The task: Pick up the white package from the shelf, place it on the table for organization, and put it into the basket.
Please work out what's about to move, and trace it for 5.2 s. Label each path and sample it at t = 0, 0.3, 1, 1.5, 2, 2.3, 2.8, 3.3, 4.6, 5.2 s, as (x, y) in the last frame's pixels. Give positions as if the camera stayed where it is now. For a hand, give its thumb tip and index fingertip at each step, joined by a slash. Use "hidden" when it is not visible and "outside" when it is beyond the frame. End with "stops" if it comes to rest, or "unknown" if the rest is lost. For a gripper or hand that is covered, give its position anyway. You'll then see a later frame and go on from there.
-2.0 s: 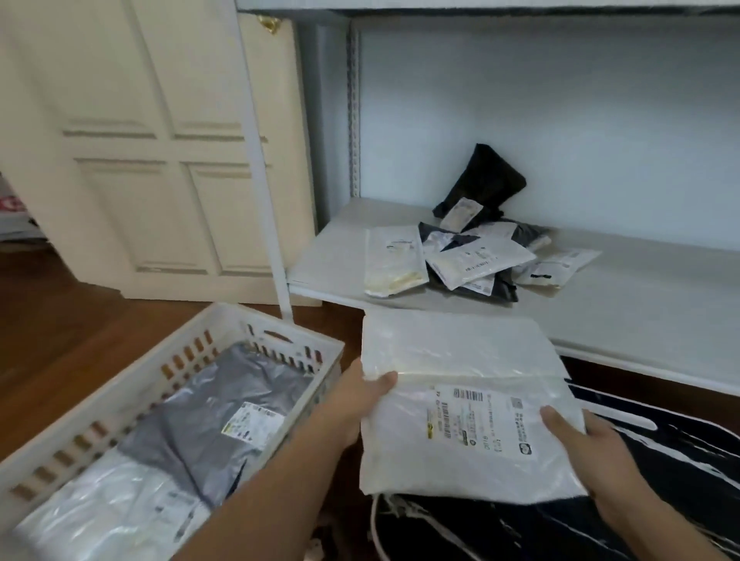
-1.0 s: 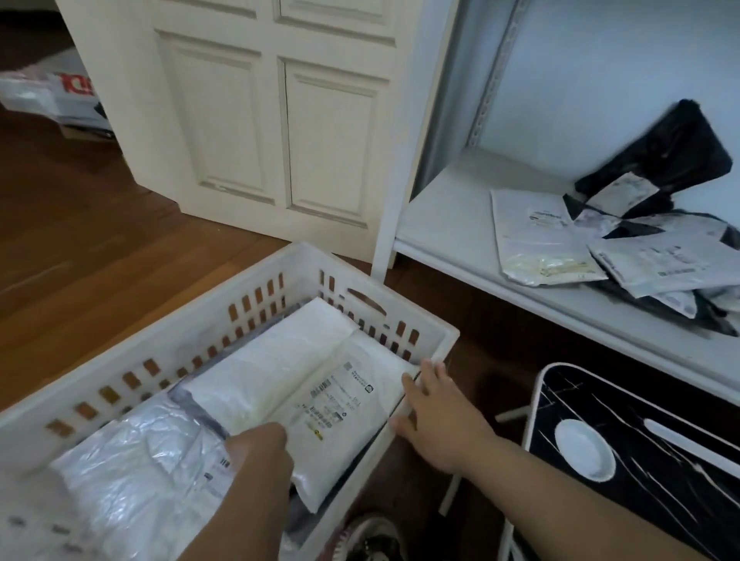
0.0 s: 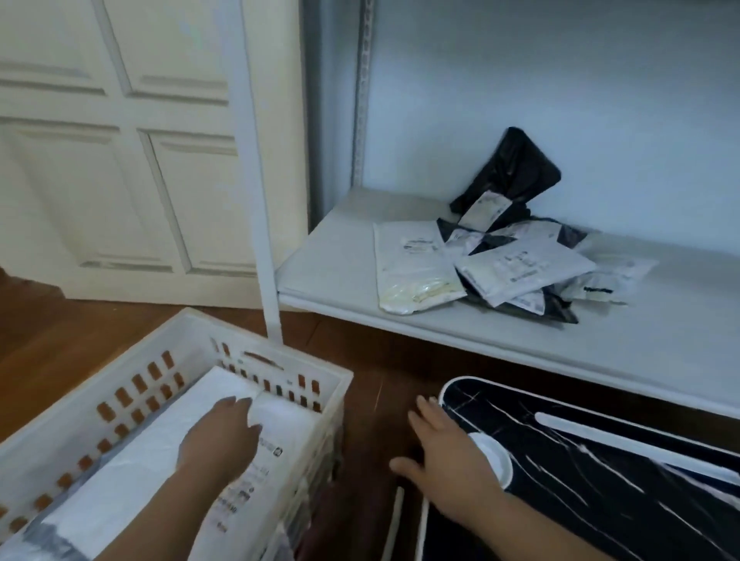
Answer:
white package with yellowish end: (415, 266) (415, 266) (498, 145) outside outside outside outside outside outside (653, 544)
left hand: (261, 415)/(250, 388) (447, 330)/(440, 311) (514, 205)/(497, 200) outside (576, 518)/(542, 487) outside/(631, 511) outside/(626, 545) outside/(620, 549) outside/(561, 502) (544, 490)/(536, 470)
right hand: (387, 448)/(407, 392) (568, 426)/(585, 378) outside/(663, 407) outside outside outside/(693, 538) outside/(669, 554) outside/(656, 559) outside outside

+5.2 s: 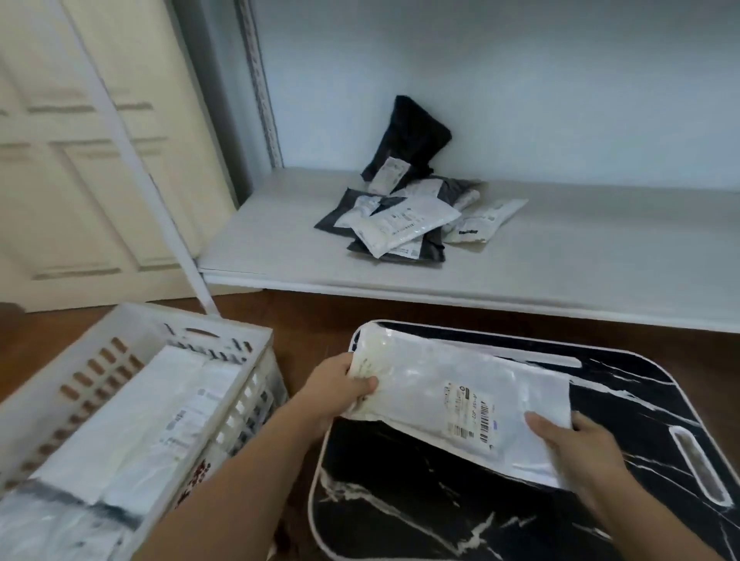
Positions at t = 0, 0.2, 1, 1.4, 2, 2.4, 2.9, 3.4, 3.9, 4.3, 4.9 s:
white package with yellowish end: (457, 401) (343, 354) outside outside outside stops
narrow white package with black mark: (483, 222) (483, 222) (483, 222) (483, 222) (483, 222) (483, 222) (483, 222) (483, 222) (467, 234) (475, 390) (451, 440)
left hand: (378, 379)/(377, 368) (263, 352)/(264, 339) outside (34, 554)/outside (62, 527)/(36, 498) (249, 327)/(247, 310) (431, 273)/(427, 262) (425, 258)/(433, 251) (428, 264)/(431, 254) (446, 325)/(397, 320) (441, 419)/(435, 396)
right hand: (525, 421)/(532, 420) (426, 372)/(425, 365) (125, 481)/(120, 471) (118, 498)/(130, 491) (113, 457)/(135, 434) (311, 333)/(323, 353) (494, 291)/(500, 306) (498, 250)/(491, 254) (488, 245)/(481, 249) (537, 405)/(535, 394) (450, 426)/(443, 413)

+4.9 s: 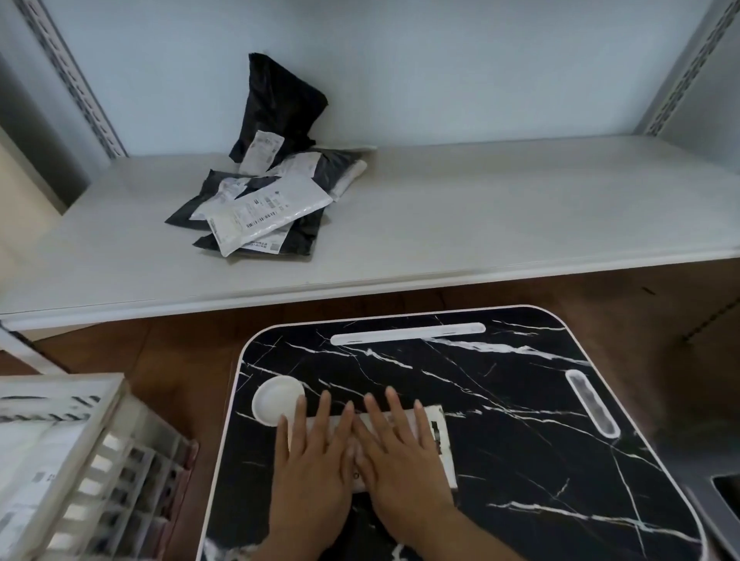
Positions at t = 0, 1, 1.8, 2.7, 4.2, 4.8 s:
narrow white package with black mark: (370, 449) (361, 461) (367, 452) (235, 387) (37, 454) (37, 454)
left hand: (348, 438)/(343, 408) (354, 451)/(341, 420) (328, 444)/(286, 412) (204, 413)/(200, 393) (53, 416)/(32, 398) (223, 252)/(223, 238)
right hand: (359, 443)/(356, 423) (370, 461)/(373, 423) (406, 446)/(415, 404) (239, 398)/(246, 390) (119, 446)/(95, 410) (319, 339)/(324, 302)

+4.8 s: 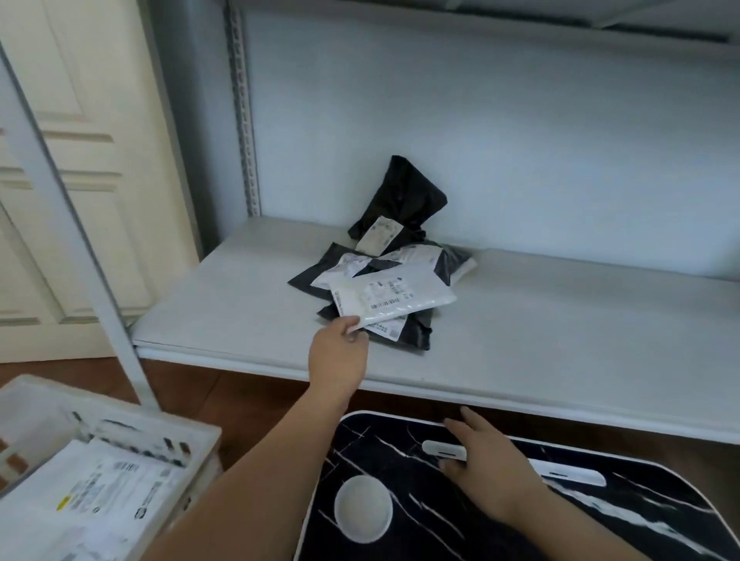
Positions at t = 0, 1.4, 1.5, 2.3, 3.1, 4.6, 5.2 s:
small white barcode package: (391, 294) outside outside outside outside outside (191, 427)
left hand: (359, 331)/(358, 316) outside outside/(438, 553) outside/(477, 547) outside/(452, 554) outside (170, 472)/(177, 437)
right hand: (437, 450)/(441, 405) outside/(527, 555) outside/(519, 555) outside/(493, 556) outside outside (211, 486)/(223, 469)

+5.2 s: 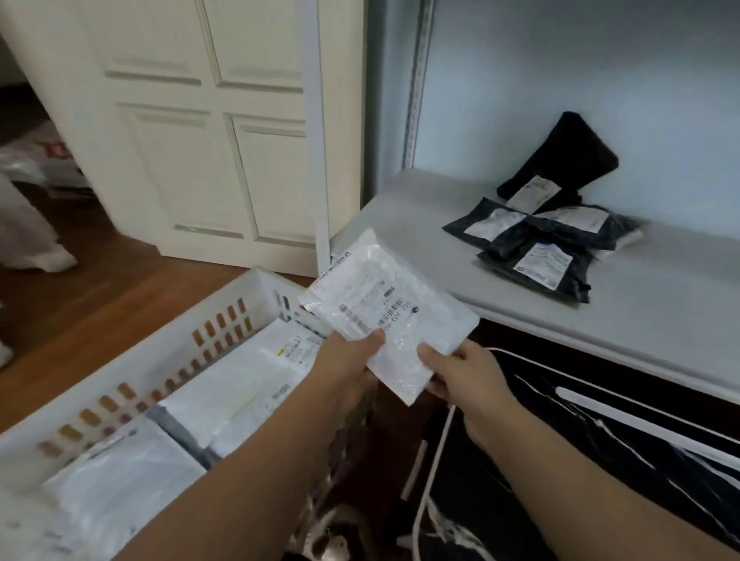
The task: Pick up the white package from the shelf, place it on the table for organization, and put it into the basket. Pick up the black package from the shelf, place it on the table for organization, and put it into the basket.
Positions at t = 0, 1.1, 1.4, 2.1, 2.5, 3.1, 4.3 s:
small white barcode package: (388, 313) (249, 396) (272, 373) (272, 373) (272, 373) (272, 373) hidden
flat black package with blue-marked label: (541, 264) (541, 264) (541, 264) (541, 264) (644, 350) (634, 512) (623, 536)
left hand: (386, 334)/(383, 316) (297, 422)/(286, 415) (315, 357)/(306, 343) (563, 300)/(547, 290) (693, 432)/(680, 408) (562, 483)/(534, 445) (626, 518)/(601, 461)
right hand: (418, 348)/(422, 342) (315, 400)/(334, 353) (398, 381)/(412, 342) (627, 432)/(649, 393) outside/(701, 386) (722, 544)/outside (629, 528)/(643, 490)

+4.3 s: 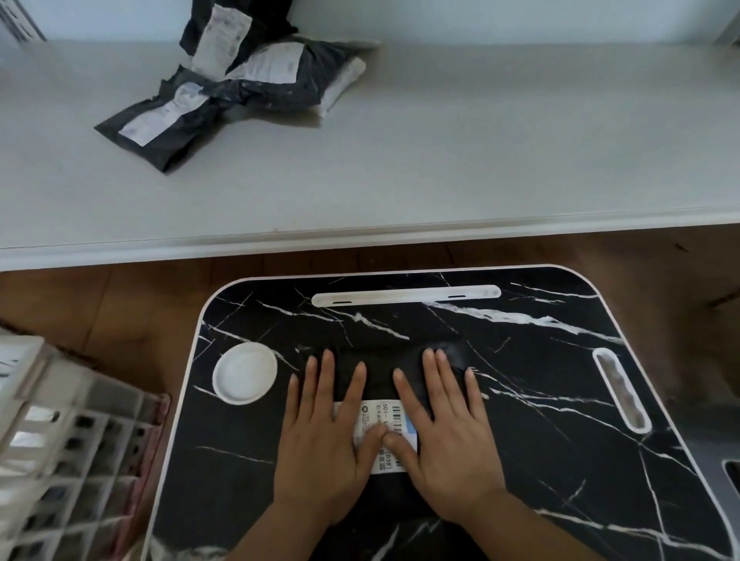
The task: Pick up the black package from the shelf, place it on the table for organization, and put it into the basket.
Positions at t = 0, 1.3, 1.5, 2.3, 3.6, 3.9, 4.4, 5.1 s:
left hand: (380, 420)/(358, 365) (370, 411)/(354, 372) (374, 403)/(363, 364) (374, 406)/(362, 369) (376, 387)/(351, 342) (374, 386)/(355, 346) (379, 385)/(354, 339) (386, 459)/(363, 416)
right hand: (385, 426)/(400, 371) (374, 396)/(371, 352) (375, 393)/(371, 352) (395, 448)/(405, 391) (383, 388)/(380, 336) (380, 381)/(374, 338) (383, 416)/(390, 361) (402, 483)/(410, 397)

